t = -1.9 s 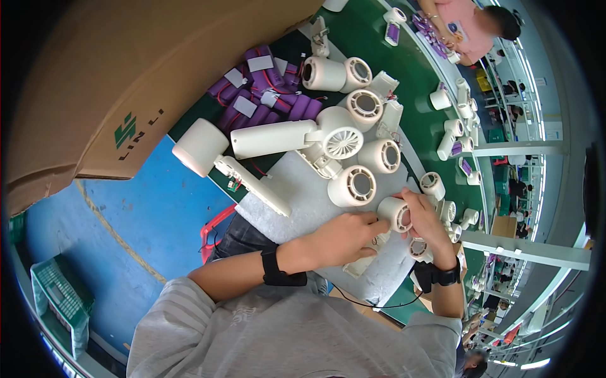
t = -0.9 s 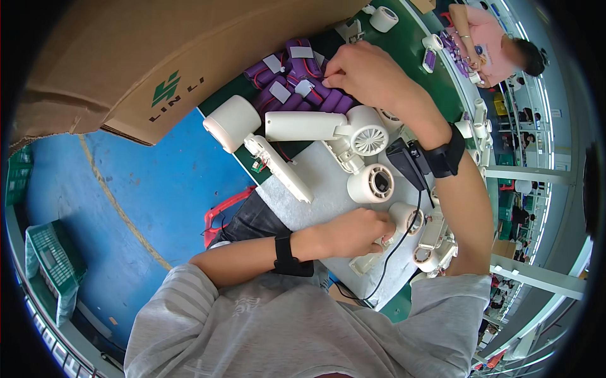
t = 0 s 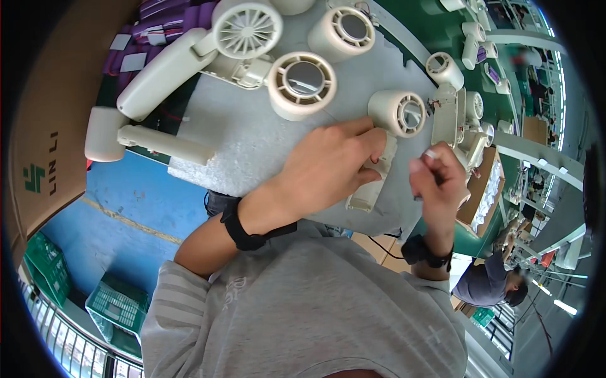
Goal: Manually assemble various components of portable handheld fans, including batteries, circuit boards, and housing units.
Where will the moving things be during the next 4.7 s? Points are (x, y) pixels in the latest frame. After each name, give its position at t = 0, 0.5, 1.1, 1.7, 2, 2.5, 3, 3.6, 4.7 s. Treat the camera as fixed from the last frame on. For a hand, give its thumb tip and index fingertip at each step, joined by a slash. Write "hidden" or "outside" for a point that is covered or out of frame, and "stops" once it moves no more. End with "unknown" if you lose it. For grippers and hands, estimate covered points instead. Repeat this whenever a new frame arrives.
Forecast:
small green circuit board: hidden (363, 157) (366, 162) (374, 143) (381, 155) (381, 153) (364, 167) hidden (364, 165)
left hand: (371, 175)/(367, 156) (364, 178)/(377, 147) (347, 164)/(377, 151) (354, 177)/(377, 168) (354, 173)/(379, 167) (354, 172)/(371, 167) (378, 192)/(376, 167) (373, 178)/(371, 162) (345, 173)/(379, 157)
right hand: (413, 162)/(420, 165) (371, 168)/(378, 153) (369, 173)/(375, 166) (369, 175)/(374, 169) (370, 177)/(377, 171) (373, 176)/(378, 167) (373, 183)/(375, 177) (379, 177)/(384, 166) (369, 179)/(371, 172)

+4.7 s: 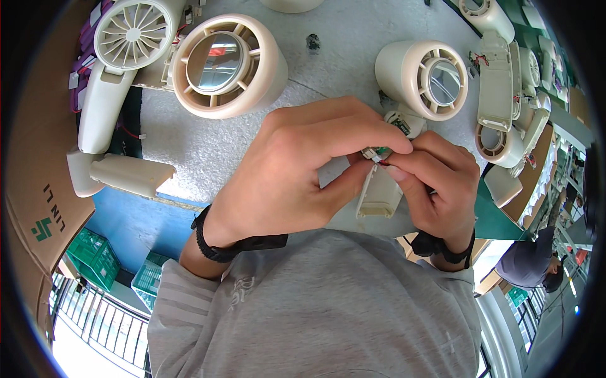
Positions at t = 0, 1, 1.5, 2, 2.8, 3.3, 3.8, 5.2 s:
small green circuit board: (379, 152) (395, 145) (404, 145) (409, 143) (404, 143) (405, 144) (400, 142) hidden
left hand: (351, 164)/(396, 145) (359, 161)/(388, 130) (364, 155)/(403, 125) (363, 154)/(395, 137) (367, 157)/(398, 136) (367, 157)/(409, 124) (368, 150)/(410, 121) (365, 151)/(411, 142)
right hand: (388, 168)/(389, 160) (395, 164)/(396, 158) (395, 155)/(416, 122) (400, 153)/(420, 121) (397, 154)/(413, 126) (408, 151)/(420, 135) (404, 151)/(417, 136) (406, 155)/(422, 135)

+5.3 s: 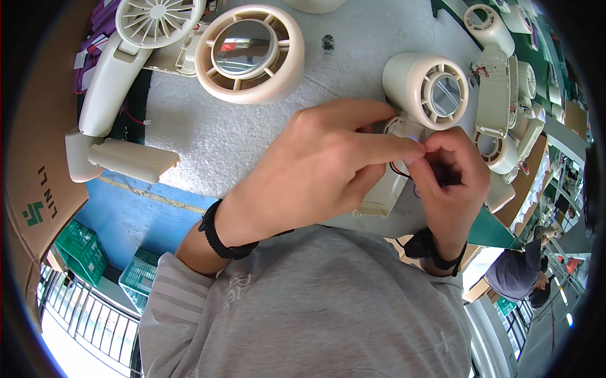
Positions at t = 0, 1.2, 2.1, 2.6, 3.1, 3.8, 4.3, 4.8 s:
white handheld fan with open handle: (419, 108) (418, 121) (403, 111) (393, 104) (384, 100) (404, 116) stops
purple battery pack: (437, 177) (454, 192) (439, 188) (433, 182) (434, 181) (445, 188) (448, 184) (437, 235)
small green circuit board: hidden (392, 146) (387, 139) (382, 135) (378, 136) (390, 143) (392, 145) (402, 148)
left hand: (367, 150)/(413, 145) (364, 150)/(397, 136) (360, 144)/(391, 129) (355, 141)/(385, 124) (351, 142)/(380, 122) (360, 149)/(393, 132) (360, 150)/(396, 134) (362, 150)/(401, 134)
right hand: (406, 158)/(422, 138) (426, 185)/(434, 181) (419, 185)/(426, 179) (419, 189)/(419, 177) (416, 192)/(420, 183) (434, 183)/(437, 180) (442, 193)/(455, 170) (411, 248)/(409, 165)

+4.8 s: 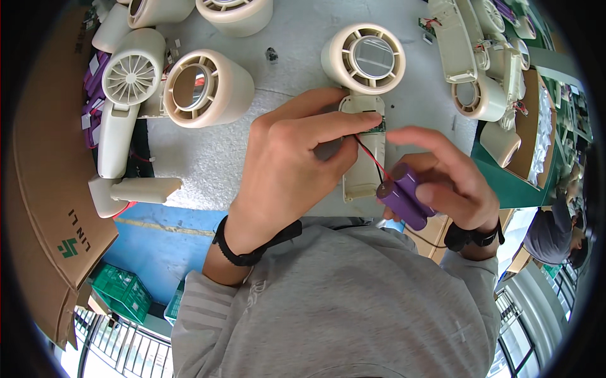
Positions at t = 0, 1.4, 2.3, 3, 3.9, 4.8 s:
white handheld fan with open handle: (364, 90) (331, 90) (330, 74) (165, 81) hidden hidden
purple battery pack: (405, 197) (340, 170) (323, 130) (253, 244) hidden hidden
left hand: (338, 139)/(367, 113) (354, 144)/(368, 116) (349, 173)/(369, 118) (355, 166)/(376, 115) (375, 153)/(351, 147) (381, 154)/(357, 150)
right hand: (414, 224)/(386, 140) (366, 210)/(370, 170) (372, 189)/(376, 129) (369, 190)/(368, 141) outside unknown

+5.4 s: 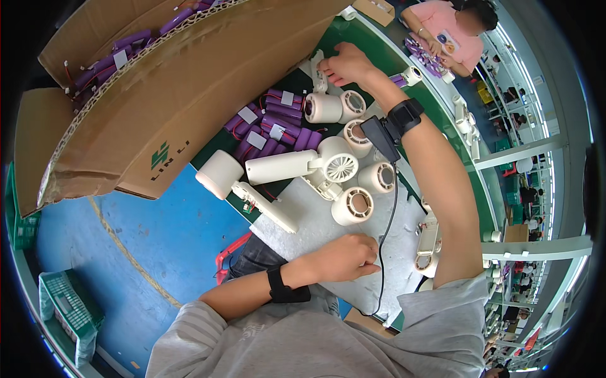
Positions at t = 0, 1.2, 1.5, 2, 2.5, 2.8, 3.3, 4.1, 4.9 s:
white handheld fan with open handle: (321, 97) (451, 196) (394, 238) (390, 238) (393, 232) (393, 224) (390, 231) (384, 236) (383, 236)
purple battery pack: (282, 112) (282, 112) (282, 112) (282, 112) (285, 107) (405, 113) (394, 275) (386, 275) (385, 286)
small green circuit board: hidden hidden hidden hidden hidden hidden (375, 243) (369, 261) (377, 246)
left hand: (374, 270)/(361, 266) (388, 271)/(388, 250) (385, 269)/(391, 241) (372, 265)/(384, 249) (378, 257)/(388, 245) (382, 251)/(390, 236) (376, 251)/(377, 243) (357, 262)/(377, 253) (364, 260)/(376, 255)
right hand: (314, 66)/(331, 56) (482, 224)/(482, 211) (394, 280)/(400, 271) (376, 136)/(372, 131) (305, 90)/(311, 90) (476, 114)/(467, 106) (403, 245)/(400, 240) (374, 262)/(378, 257) (383, 267)/(383, 258)

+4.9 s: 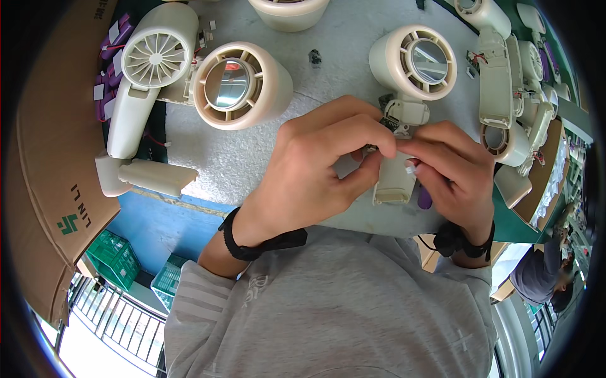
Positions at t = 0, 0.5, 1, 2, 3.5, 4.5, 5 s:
purple battery pack: (426, 194) (434, 195) hidden hidden (442, 163) hidden hidden
small green circuit board: (386, 126) (387, 123) (388, 123) (382, 140) (411, 132) stops
left hand: (370, 158)/(383, 148) (375, 156)/(386, 148) (385, 166)/(392, 148) (374, 165)/(394, 126) (376, 149)/(399, 128) (373, 144)/(406, 108) (374, 139)/(406, 107)
right hand: (414, 160)/(409, 147) (412, 155)/(420, 136) (404, 161)/(412, 148) (404, 157)/(407, 145) (401, 146)/(416, 111) (418, 151)/(424, 130) (418, 141)/(425, 124)

